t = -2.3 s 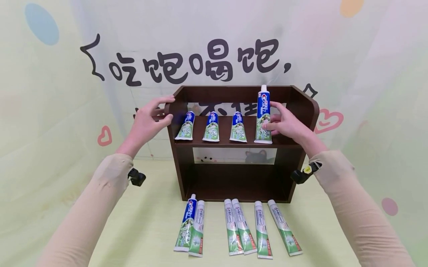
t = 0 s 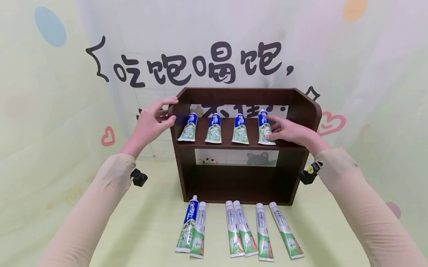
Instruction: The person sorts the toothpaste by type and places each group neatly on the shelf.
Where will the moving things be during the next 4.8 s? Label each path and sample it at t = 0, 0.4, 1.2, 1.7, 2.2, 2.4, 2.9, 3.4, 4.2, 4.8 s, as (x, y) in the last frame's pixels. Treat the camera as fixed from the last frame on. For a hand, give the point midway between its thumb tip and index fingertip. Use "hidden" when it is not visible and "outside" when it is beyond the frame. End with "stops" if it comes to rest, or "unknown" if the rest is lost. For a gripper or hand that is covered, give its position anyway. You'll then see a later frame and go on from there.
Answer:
right hand: (257, 125) (256, 126) (257, 127) (257, 128) (256, 124) (253, 120) (231, 132) (204, 163) (183, 195) (182, 208)

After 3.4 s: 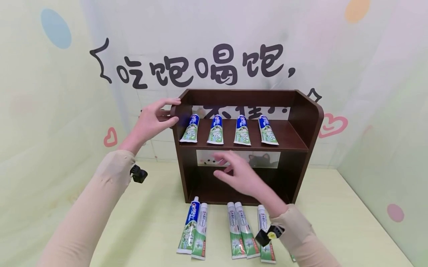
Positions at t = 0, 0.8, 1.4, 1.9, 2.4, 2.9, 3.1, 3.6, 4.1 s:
white and green toothpaste tube: (201, 231) (201, 231) (203, 232) (207, 232) (222, 230) stops
right hand: (206, 164) (185, 196) (184, 209) (187, 218) (197, 223) (186, 212) (181, 215) (178, 219) (181, 224)

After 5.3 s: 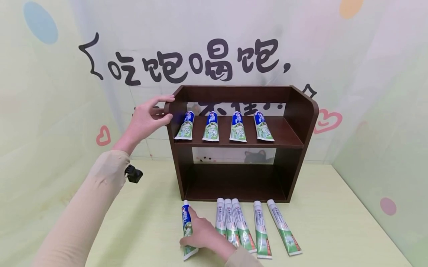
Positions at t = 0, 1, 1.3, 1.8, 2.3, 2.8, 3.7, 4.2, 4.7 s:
blue and green toothpaste tube: (189, 231) (189, 229) (188, 227) (194, 218) (203, 211) (221, 201) (251, 171) (270, 150) (281, 139)
right hand: (178, 223) (186, 227) (185, 228) (190, 224) (202, 218) (218, 210) (247, 181) (265, 161) (277, 150)

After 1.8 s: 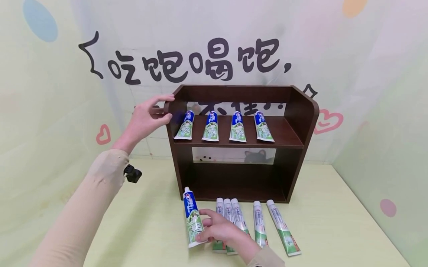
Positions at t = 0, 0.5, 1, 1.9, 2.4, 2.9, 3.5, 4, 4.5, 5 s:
blue and green toothpaste tube: (193, 218) (203, 211) (221, 201) (250, 171) (270, 150) (281, 140) (289, 134) stops
right hand: (190, 224) (201, 218) (217, 210) (246, 182) (265, 162) (277, 150) (284, 144) (285, 143) stops

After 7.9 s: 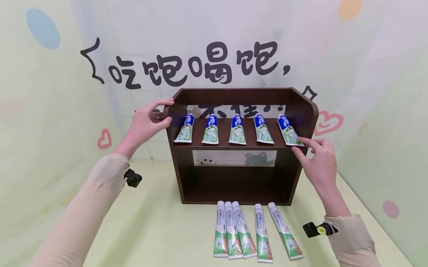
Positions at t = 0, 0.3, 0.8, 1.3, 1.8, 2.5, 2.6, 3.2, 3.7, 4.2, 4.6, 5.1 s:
right hand: (288, 144) (289, 144) (288, 151) (287, 155) (287, 157) (283, 168) (282, 170) (276, 180) (273, 190) (273, 197) (271, 203) (271, 209)

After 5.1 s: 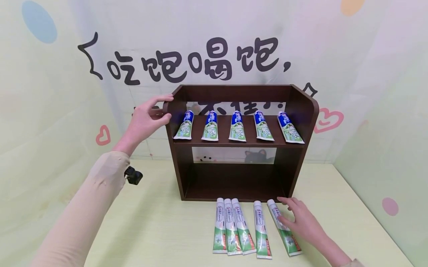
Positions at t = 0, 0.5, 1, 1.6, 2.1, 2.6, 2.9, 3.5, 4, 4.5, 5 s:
right hand: (270, 206) (270, 212) (270, 217) (269, 218) stops

